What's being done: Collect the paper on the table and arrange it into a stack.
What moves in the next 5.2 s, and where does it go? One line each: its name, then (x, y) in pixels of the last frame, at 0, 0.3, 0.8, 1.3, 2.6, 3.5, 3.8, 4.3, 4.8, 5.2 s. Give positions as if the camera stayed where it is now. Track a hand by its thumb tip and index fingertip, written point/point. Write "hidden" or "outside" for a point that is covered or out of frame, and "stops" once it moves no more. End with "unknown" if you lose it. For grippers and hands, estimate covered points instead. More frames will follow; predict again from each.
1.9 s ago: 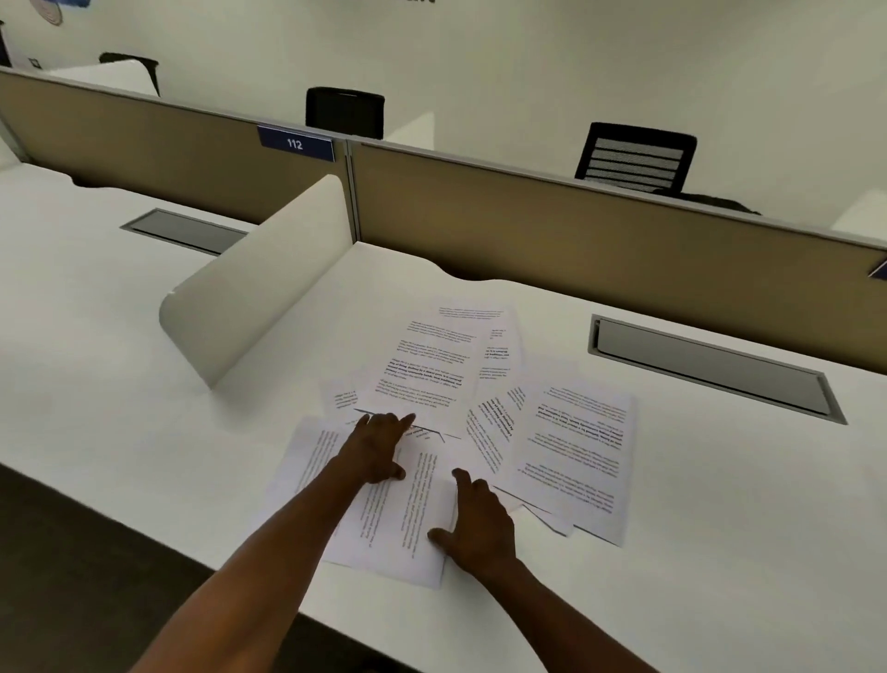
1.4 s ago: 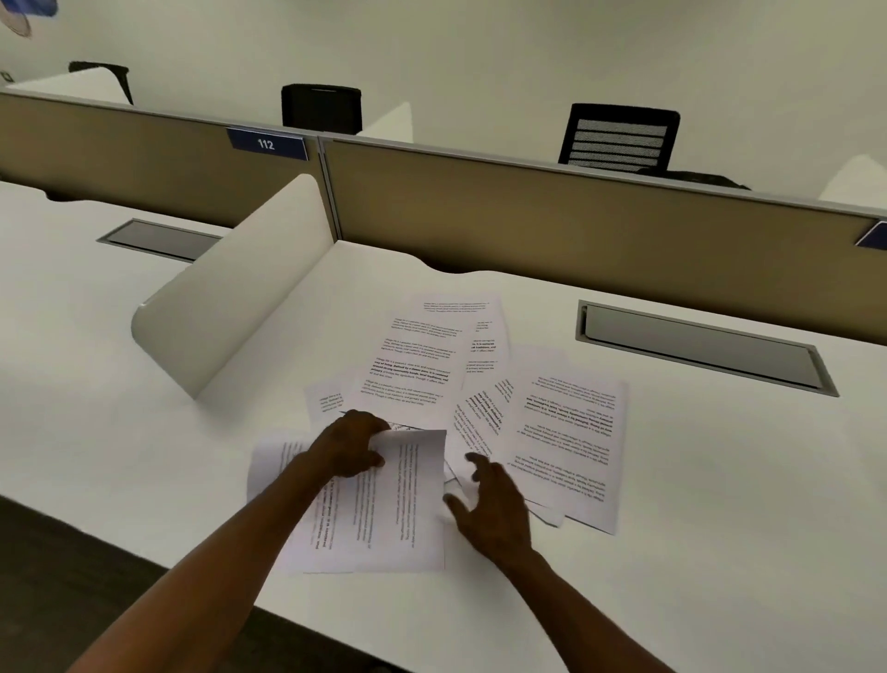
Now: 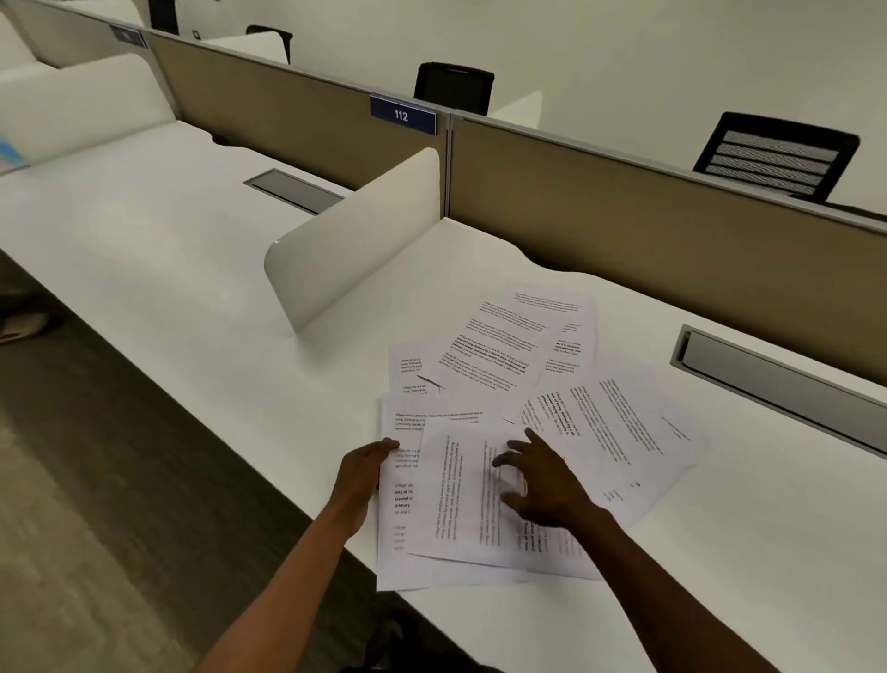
stack of printed paper: (437, 493) (434, 494) (428, 498) (439, 493) (550, 419) (525, 394) (497, 409) (498, 410) (534, 407) (655, 417)
printed paper sheet: (502, 497) (501, 502) (477, 504) (471, 498) hidden hidden hidden hidden hidden hidden
printed paper sheet: (495, 350) (495, 350) (495, 350) (495, 350) (483, 347) (456, 319) (463, 272) (485, 399) hidden hidden
left hand: (396, 446)/(401, 444) (391, 466)/(398, 448) (389, 470)/(390, 440) (403, 465)/(383, 438) (456, 364)/(439, 350) (419, 321)/(400, 307) (428, 307)/(418, 290) (447, 418)/(428, 396) (449, 386)/(432, 382) (543, 418)/(516, 371)
right hand: (497, 493)/(492, 455) (495, 516)/(497, 452) (475, 482)/(503, 450) (454, 500)/(478, 451) (571, 440)/(590, 416) (548, 407)/(560, 389) (524, 416)/(530, 395) (548, 377)/(537, 382) (569, 430)/(589, 404) (673, 453)/(700, 431)

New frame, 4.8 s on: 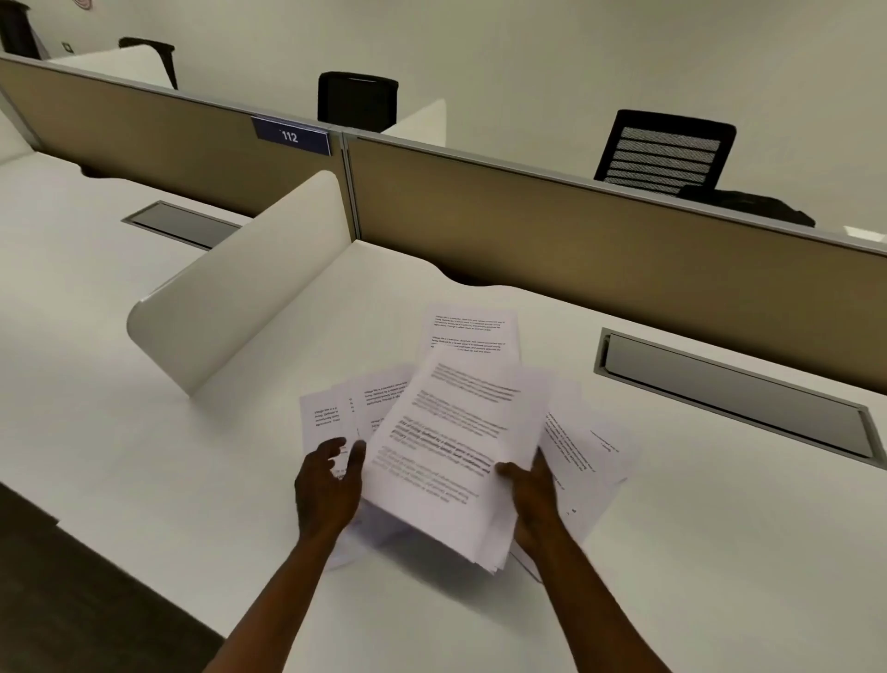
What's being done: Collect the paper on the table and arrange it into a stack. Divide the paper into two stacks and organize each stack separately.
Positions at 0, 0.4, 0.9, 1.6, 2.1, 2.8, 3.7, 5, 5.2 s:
stack of printed paper: (457, 451) (579, 443) (620, 473) (440, 548) (404, 549) (408, 543) (395, 574) (387, 549) (372, 546)
printed paper sheet: hidden hidden hidden (569, 480) (569, 480) (585, 474) (503, 521) hidden hidden
printed paper sheet: (471, 347) (471, 347) (471, 347) (471, 347) (471, 347) (471, 347) (471, 347) (477, 363) (473, 365)
left hand: (360, 445)/(344, 440) (471, 457)/(440, 409) (500, 468)/(490, 443) (405, 540)/(396, 514) (348, 544)/(343, 520) (357, 537)/(338, 500) (364, 491)/(399, 507) (331, 542)/(306, 502) (317, 543)/(292, 503)
right hand: (497, 470)/(515, 436) (602, 478)/(625, 448) (653, 514)/(672, 489) (490, 543)/(501, 497) (565, 468)/(622, 421) (615, 460)/(638, 426) (543, 468)/(542, 410) (457, 430)/(457, 382) (448, 436)/(445, 388)

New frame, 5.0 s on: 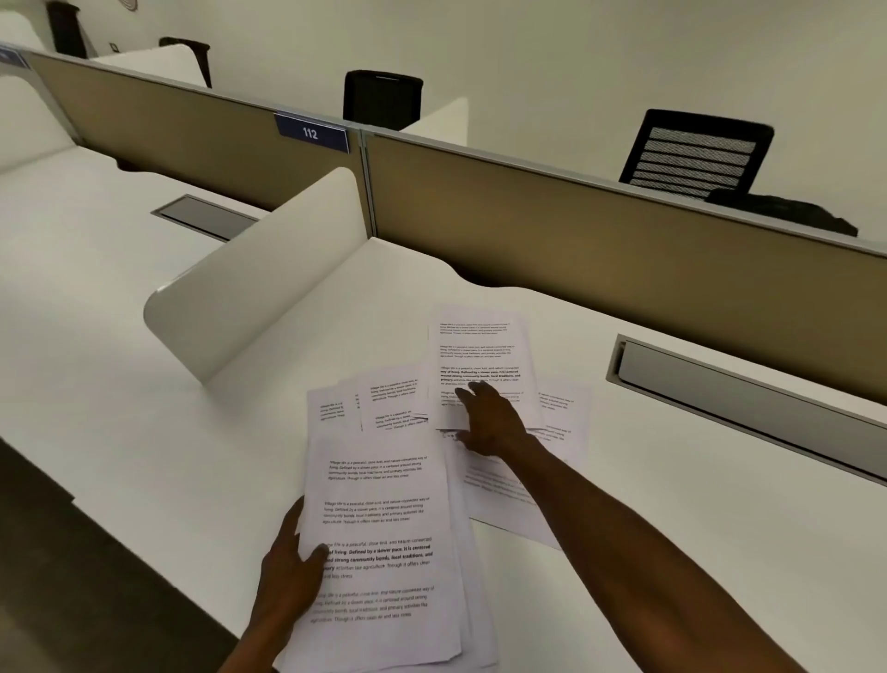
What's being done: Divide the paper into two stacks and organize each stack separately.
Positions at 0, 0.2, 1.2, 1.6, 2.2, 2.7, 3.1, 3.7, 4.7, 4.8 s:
stack of printed paper: (381, 548) (367, 544) (358, 563) (368, 543) (365, 534) (364, 534) (363, 536) (372, 547) (362, 548) (363, 547)
printed paper sheet: (481, 365) (477, 367) (372, 497) (366, 521) hidden hidden hidden hidden hidden hidden
printed paper sheet: hidden hidden (471, 364) (471, 364) (471, 364) (472, 362) (416, 419) (366, 529) hidden hidden
left hand: (327, 537)/(304, 495) (312, 537)/(290, 496) (296, 507)/(310, 498) (315, 538)/(290, 492) (300, 540)/(289, 492) (300, 541)/(290, 491) (296, 547)/(312, 504) (312, 539)/(302, 507) (300, 546)/(285, 505) (299, 548)/(284, 506)
right hand: (458, 432)/(462, 384) (450, 438)/(449, 388) (353, 571)/(333, 541) (366, 486)/(378, 462) (443, 426)/(402, 402) (445, 413)/(435, 388) (415, 446)/(398, 402) (378, 528)/(397, 494) (454, 517)/(486, 454) (461, 511)/(477, 469)

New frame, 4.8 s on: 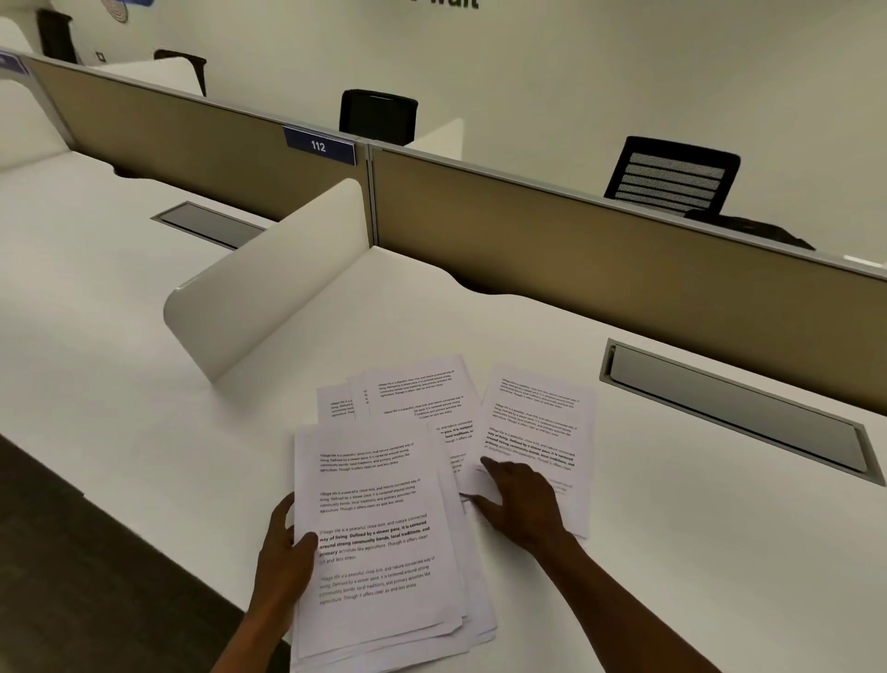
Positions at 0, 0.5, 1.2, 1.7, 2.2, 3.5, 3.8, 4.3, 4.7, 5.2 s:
stack of printed paper: (380, 534) (380, 539) (379, 538) (382, 546) (380, 542) (448, 498) (467, 497) (503, 514) (568, 497) (571, 498)
thin stack of printed paper: (412, 405) (412, 405) (412, 405) (412, 405) (412, 405) (412, 405) (412, 405) (412, 405) (412, 405) (414, 444)
printed paper sheet: (535, 444) (536, 447) (536, 448) (437, 488) (383, 523) hidden hidden hidden hidden hidden
left hand: (319, 534)/(303, 495) (319, 536)/(301, 497) (320, 533)/(300, 493) (355, 526)/(346, 482) (341, 523)/(323, 484) (414, 499)/(416, 455) (423, 488)/(409, 440) (459, 495)/(433, 438) (416, 494)/(387, 451) (389, 477)/(341, 455)
right hand: (472, 498)/(485, 460) (504, 488)/(479, 450) (478, 480)/(485, 442) (385, 523)/(389, 481) (331, 626)/(332, 543) (501, 470)/(520, 453) (512, 483)/(515, 474) (542, 506)/(566, 464) (605, 489)/(642, 436) (426, 505)/(443, 454)

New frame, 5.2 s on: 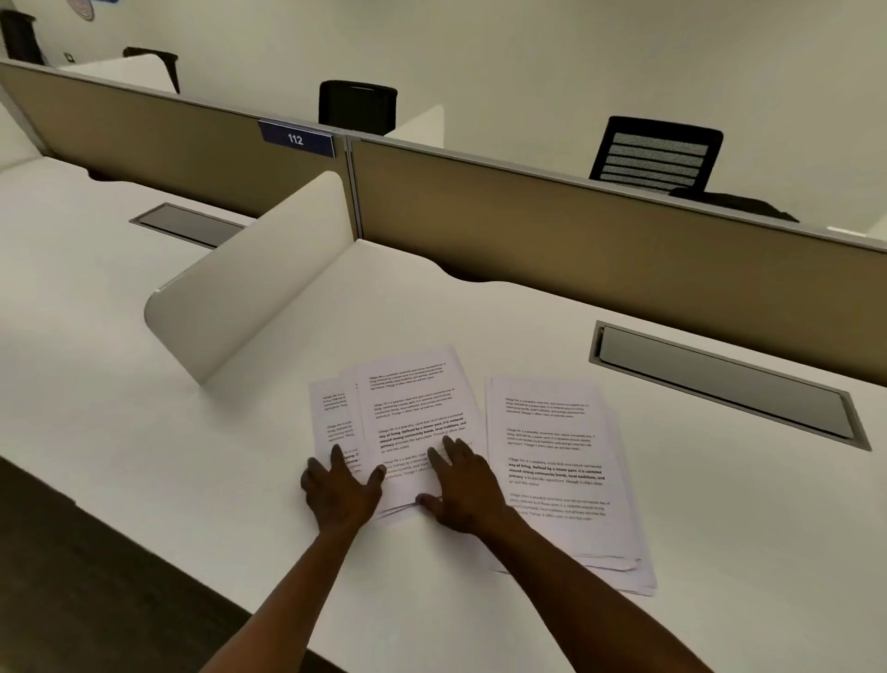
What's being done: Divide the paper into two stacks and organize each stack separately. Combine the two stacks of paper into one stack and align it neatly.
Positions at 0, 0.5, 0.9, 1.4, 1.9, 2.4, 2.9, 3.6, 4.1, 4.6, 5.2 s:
stack of printed paper: (559, 475) (559, 475) (559, 475) (559, 475) (559, 475) (559, 475) (559, 475) (559, 475) (556, 477) (555, 490) (545, 491)
thin stack of printed paper: (402, 433) (385, 449) (364, 472) (392, 442) (404, 459) (397, 500) (401, 487) (584, 466) hidden hidden hidden
left hand: (382, 468)/(333, 449) (368, 454)/(319, 439) (360, 474)/(335, 454) (389, 447)/(378, 415) (373, 461)/(371, 431) (350, 497)/(357, 475) (360, 484)/(366, 455) (491, 462)/(479, 428) (517, 471)/(487, 450) (510, 461)/(486, 454) (507, 458)/(482, 438)
right hand: (420, 493)/(435, 443) (406, 524)/(416, 476) (394, 542)/(402, 487) (442, 416)/(472, 400) (453, 439)/(457, 423) (437, 459)/(443, 441) (437, 437)/(455, 424) (577, 450)/(592, 422) (580, 466)/(609, 444) (582, 460)/(620, 463) (577, 460)/(588, 471)

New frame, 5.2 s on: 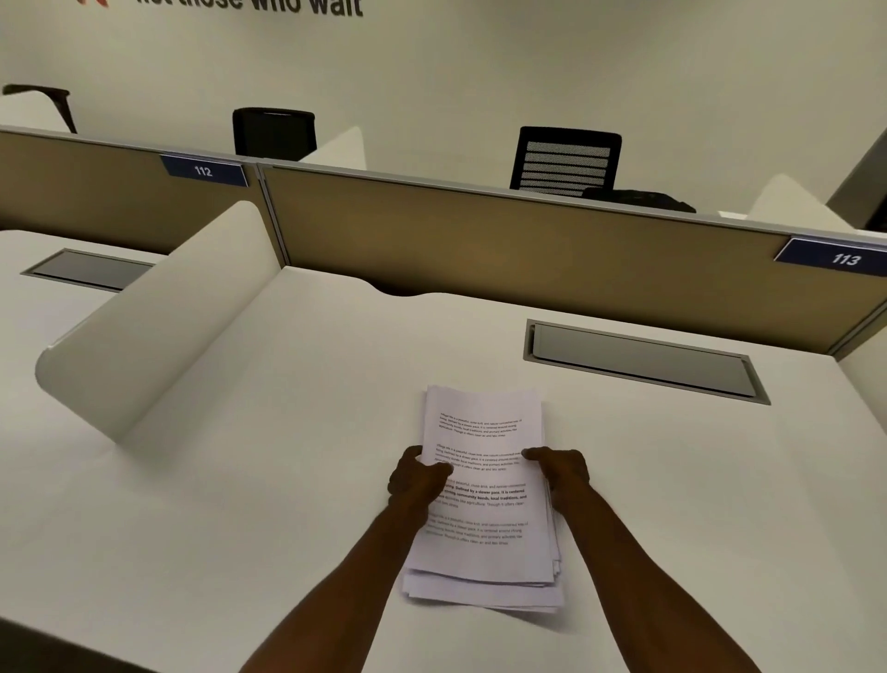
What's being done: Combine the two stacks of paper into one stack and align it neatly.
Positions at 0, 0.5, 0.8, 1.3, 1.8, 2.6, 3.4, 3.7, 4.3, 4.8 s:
stack of printed paper: (485, 493) (486, 499) (483, 499) (459, 488) (435, 451) (414, 427) (412, 435) (412, 437) (405, 432) (371, 453)
left hand: (451, 465)/(426, 450) (453, 474)/(437, 462) (452, 474)/(431, 454) (432, 465)/(414, 454) (410, 443)/(406, 431) (384, 434)/(374, 410) (382, 448)/(377, 426) (377, 447)/(379, 433) (360, 428)/(301, 385) (354, 404)/(350, 399)
right hand: (518, 456)/(531, 465) (514, 481)/(537, 458) (516, 467)/(530, 446) (491, 467)/(502, 415) (488, 438)/(479, 409) (463, 433)/(472, 407) (452, 444)/(461, 420) (457, 443)/(462, 424) (475, 432)/(468, 421) (464, 415)/(464, 384)

